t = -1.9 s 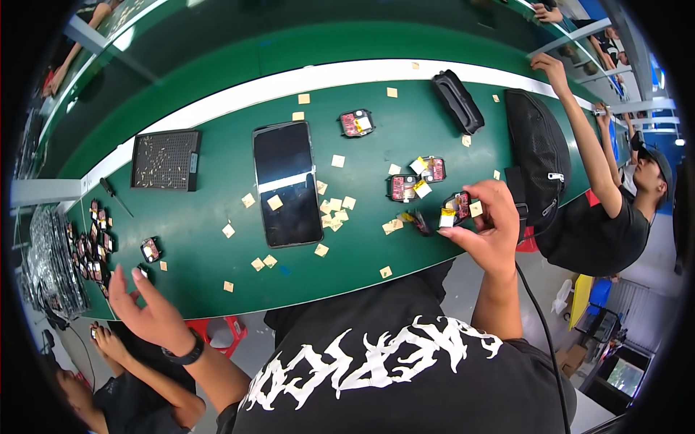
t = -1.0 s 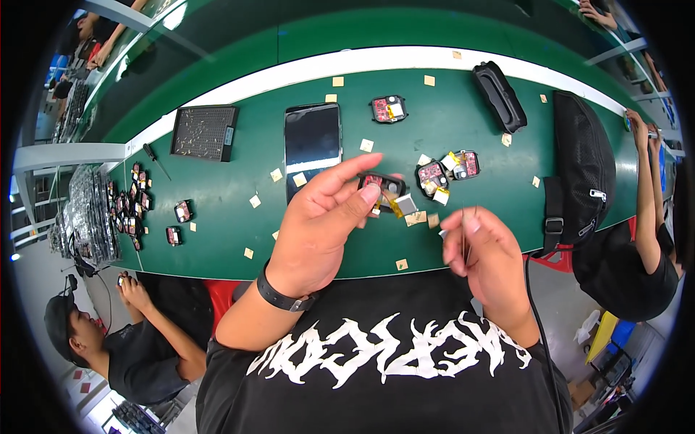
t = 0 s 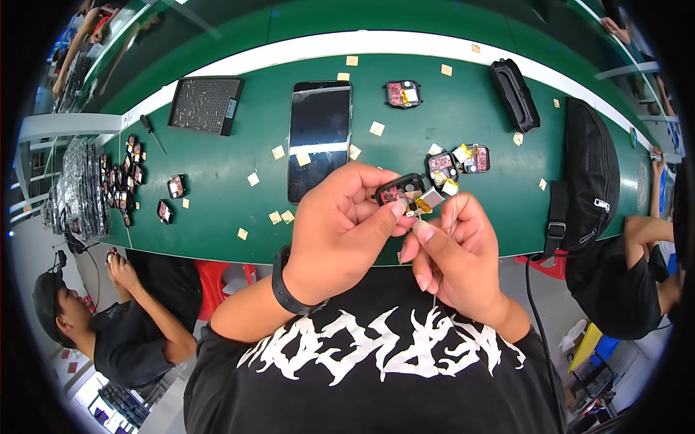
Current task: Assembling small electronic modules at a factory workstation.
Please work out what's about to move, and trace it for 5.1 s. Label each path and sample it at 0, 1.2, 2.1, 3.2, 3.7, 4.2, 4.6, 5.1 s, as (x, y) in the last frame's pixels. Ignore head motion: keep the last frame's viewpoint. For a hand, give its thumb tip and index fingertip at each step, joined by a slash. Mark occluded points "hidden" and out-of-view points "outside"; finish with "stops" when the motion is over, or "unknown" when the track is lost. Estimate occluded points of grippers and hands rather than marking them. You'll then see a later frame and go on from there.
black module with red circuit board: (400, 191) (415, 209) (417, 246) (401, 268) (403, 273) (401, 278) (394, 278) (381, 260)
metal tweezers: (439, 241) hidden hidden (431, 297) (417, 294) (412, 299) (404, 299) (494, 249)
tan adhesive backing square: hidden (472, 205) (447, 232) (431, 234) stops
left hand: (396, 207)/(394, 180) (398, 230)/(413, 200) (402, 263)/(423, 224) (363, 284)/(410, 234) (362, 288)/(418, 241) (366, 296)/(413, 257) (380, 287)/(409, 260) (363, 271)/(385, 243)
right hand: (426, 222)/(445, 221) (427, 219)/(434, 206) (417, 253)/(418, 250) (444, 298)/(447, 283) (440, 302)/(436, 282) (439, 313)/(429, 288) (432, 310)/(422, 287) (465, 258)/(492, 216)

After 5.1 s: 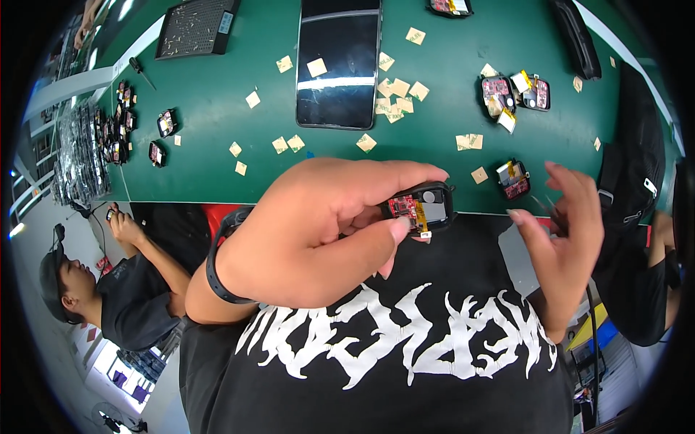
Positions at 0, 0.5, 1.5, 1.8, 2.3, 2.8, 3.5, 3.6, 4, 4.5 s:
black module with red circuit board: (420, 207) (227, 135) (187, 136) stops
black module with red circuit board: (513, 179) (528, 186) (456, 165) (439, 161) (452, 169) (446, 172) (459, 174) (462, 177) (474, 182) (477, 188)
metal tweezers: (548, 208) (536, 204) (503, 195) (492, 202) (483, 191) (508, 176) hidden hidden hidden hidden
tan adhesive backing square: hidden hidden hidden hidden hidden hidden (537, 185) (525, 197) (528, 199) (514, 174)
left hand: (397, 223)/(427, 184) (218, 153)/(213, 137) (453, 186)/(458, 123) (442, 181)/(444, 126) (438, 180)/(456, 141) (453, 186)/(467, 149) (446, 185)/(468, 145) (443, 183)/(469, 146) (447, 200)/(480, 156) (443, 209)/(484, 162)
right hand: (514, 214)/(549, 168) (515, 185)/(530, 151) (450, 218)/(497, 162) (495, 207)/(496, 179) (471, 203)/(495, 186) (496, 196)/(514, 155) (479, 187)/(485, 179) (477, 189)/(481, 182) (471, 190)/(484, 177) (456, 188)/(466, 184)

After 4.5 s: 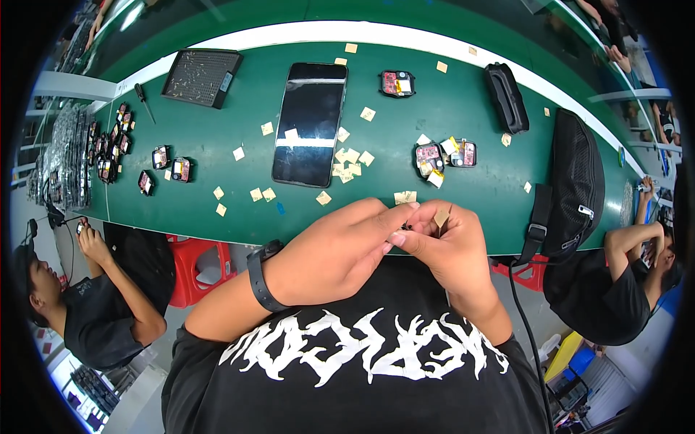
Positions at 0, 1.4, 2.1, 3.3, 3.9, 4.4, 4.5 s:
black module with red circuit board: (405, 227) (326, 208) hidden (182, 129) stops
black module with red circuit board: (429, 159) (430, 166) (411, 189) (364, 185) (383, 200) (379, 200) (381, 207)
tan adhesive backing square: hidden hidden hidden hidden hidden (416, 206) (437, 198)
left hand: (381, 246)/(412, 208) (308, 218)/(315, 179) (212, 129)/(197, 113) (364, 195)/(356, 175) (376, 215)/(371, 203) (373, 204)/(365, 192) (378, 210)/(370, 195)
right hand: (392, 231)/(402, 227) (434, 189)/(429, 160) (398, 219)/(428, 185) (419, 213)/(408, 255) (401, 218)/(410, 222) (416, 221)/(428, 217) (410, 225)/(421, 190)

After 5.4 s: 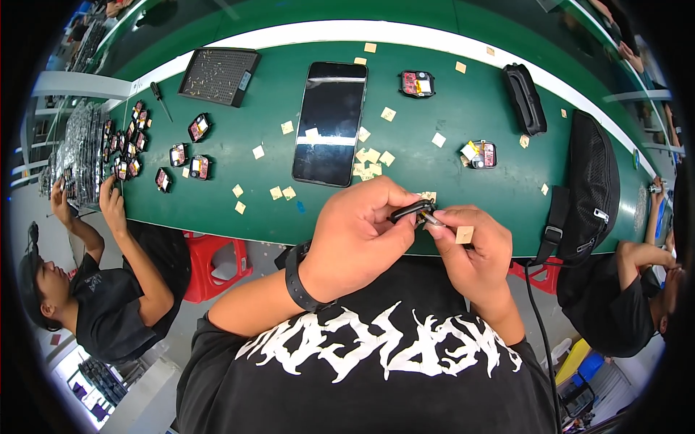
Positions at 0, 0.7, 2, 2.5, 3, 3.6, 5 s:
black module with red circuit board: (410, 210) (420, 225) (413, 239) (409, 237) (419, 252) (425, 257) (423, 256)
tan adhesive backing square: (464, 234) (478, 204) (477, 295) (471, 207) stops
left hand: (409, 223)/(416, 202) (410, 241)/(428, 219) (383, 249)/(424, 211) (380, 247)/(420, 210) (392, 252)/(430, 225) (401, 252)/(439, 229) (398, 246)/(434, 229)
right hand: (428, 229)/(438, 219) (426, 228)/(441, 217) (448, 295)/(436, 275) (454, 271)/(438, 263) (464, 269)/(468, 269) (454, 287)/(451, 270) (452, 285)/(453, 270)

